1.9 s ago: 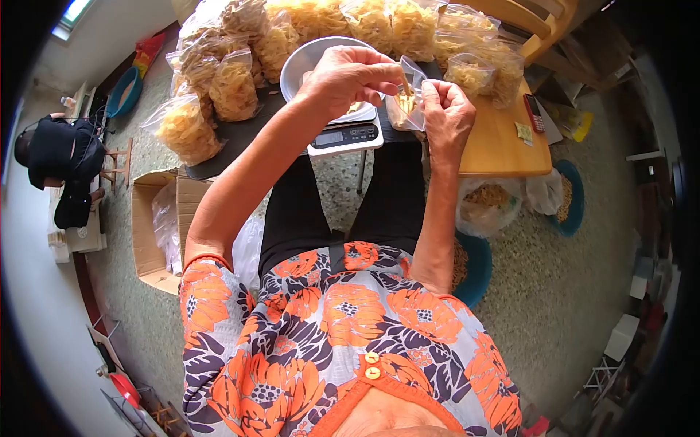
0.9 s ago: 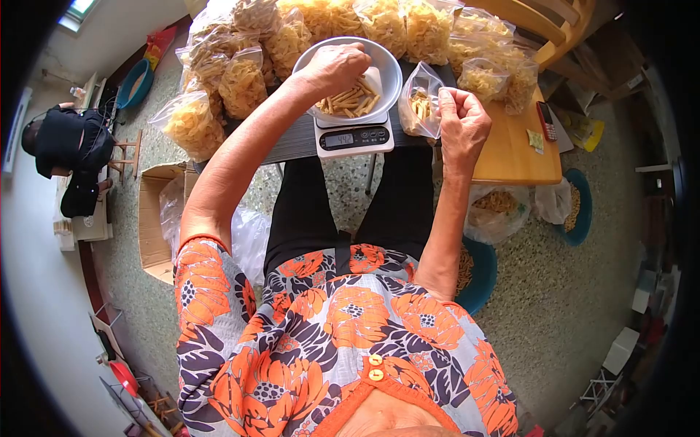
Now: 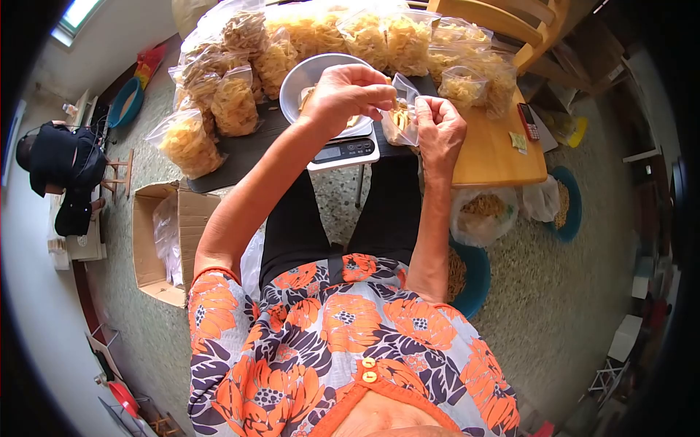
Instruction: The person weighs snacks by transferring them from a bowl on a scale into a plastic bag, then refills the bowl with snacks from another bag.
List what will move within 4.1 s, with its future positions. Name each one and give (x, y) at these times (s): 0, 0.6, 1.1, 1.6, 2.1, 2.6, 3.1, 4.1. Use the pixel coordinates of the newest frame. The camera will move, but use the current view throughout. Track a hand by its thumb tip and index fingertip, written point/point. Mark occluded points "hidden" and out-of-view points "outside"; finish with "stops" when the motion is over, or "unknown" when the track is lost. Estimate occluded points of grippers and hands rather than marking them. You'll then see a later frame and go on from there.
left hand: (391, 88)/(389, 85) (331, 84)/(332, 86) (324, 84)/(326, 84) (331, 84)/(331, 84) (350, 80)/(350, 79) (357, 70)/(358, 69) (326, 86)/(329, 88) (390, 92)/(383, 90)

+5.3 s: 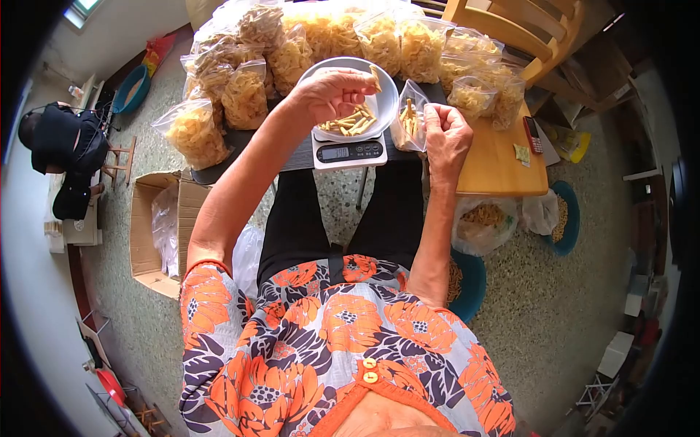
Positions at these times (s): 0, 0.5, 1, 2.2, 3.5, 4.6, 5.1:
left hand: (371, 77)/(372, 79) (385, 78)/(384, 75) (334, 93)/(337, 91) (364, 76)/(365, 72) (377, 98)/(374, 97) (360, 103)/(359, 105) (373, 85)/(374, 85)

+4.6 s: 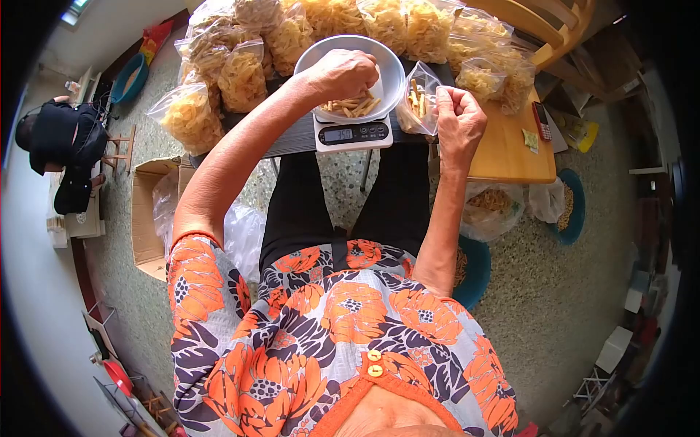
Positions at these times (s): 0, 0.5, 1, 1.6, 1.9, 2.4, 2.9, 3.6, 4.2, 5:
small clear zip bag of snack sticks: (418, 102) (416, 100) (420, 101) (419, 102) (419, 102) (419, 106) (419, 101) (418, 102) (429, 103) (447, 106)
left hand: (365, 83)/(364, 85) (380, 64)/(381, 64) (397, 61)/(395, 60) (356, 81)/(352, 81) (354, 78)/(351, 77) (427, 82)/(421, 80) (337, 62)/(337, 60) (334, 70)/(335, 72) (426, 83)/(419, 81) (442, 87)/(439, 79)

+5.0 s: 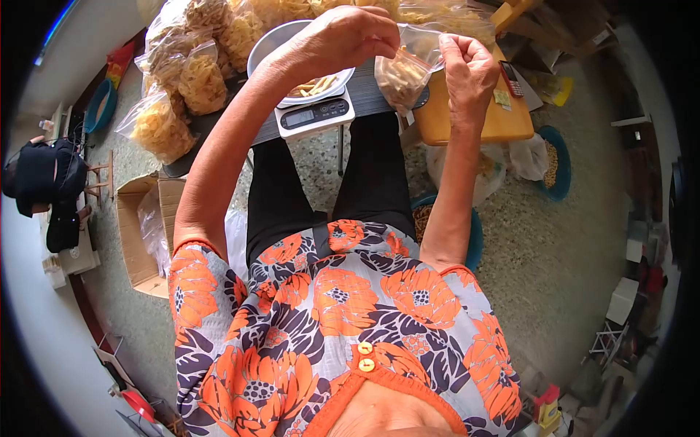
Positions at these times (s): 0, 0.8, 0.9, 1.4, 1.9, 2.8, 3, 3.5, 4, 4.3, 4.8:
small clear zip bag of snack sticks: (405, 71) (203, 134) (211, 123) (203, 115) (195, 118) (193, 107) stops
left hand: (394, 52)/(391, 45) (172, 113)/(176, 107) (187, 112)/(186, 108) (186, 124)/(185, 118) (183, 126)/(181, 120) (188, 122)/(187, 112) (196, 123)/(193, 115) (200, 126)/(193, 117) stops
right hand: (446, 36)/(443, 42) (226, 54)/(230, 68) (228, 64)/(231, 71) (216, 68)/(222, 74) (281, 47)/(287, 44) (283, 72)/(276, 69) (285, 72)/(275, 69) (288, 70)/(288, 67) (260, 56)/(264, 61) (206, 66)/(214, 63) (281, 75)/(282, 72)

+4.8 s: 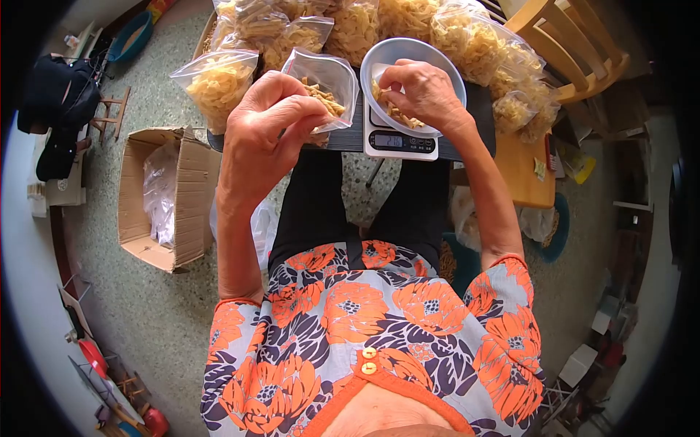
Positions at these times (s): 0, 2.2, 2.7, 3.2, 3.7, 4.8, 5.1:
curled yellow snack piece: hidden (414, 56) (320, 83) hidden hidden hidden hidden
right hand: (390, 89)/(391, 86) (419, 57)/(416, 60) (353, 59)/(352, 55) (394, 82)/(392, 82) (392, 77)/(389, 77) (376, 55)/(379, 52) (401, 99)/(397, 95)

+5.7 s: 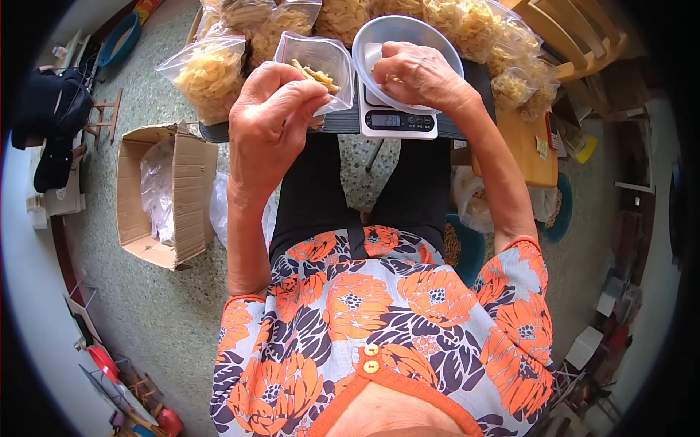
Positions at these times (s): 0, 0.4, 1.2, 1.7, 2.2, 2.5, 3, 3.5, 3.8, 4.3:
left hand: (324, 97)/(324, 86) (326, 99)/(329, 88) (326, 98)/(326, 89) (317, 101)/(325, 91) (315, 100)/(325, 85) (314, 93)/(318, 82) (314, 95)/(320, 80) (307, 98)/(314, 82) (314, 96)/(316, 81) unknown
right hand: (388, 78)/(386, 78) (420, 35)/(412, 33) (411, 76)/(413, 72) (406, 78)/(407, 75) (348, 61)/(351, 56) (416, 46)/(417, 49) (395, 68)/(388, 59) (389, 70)/(388, 65) (395, 67)/(390, 62) (373, 31)/(366, 23)

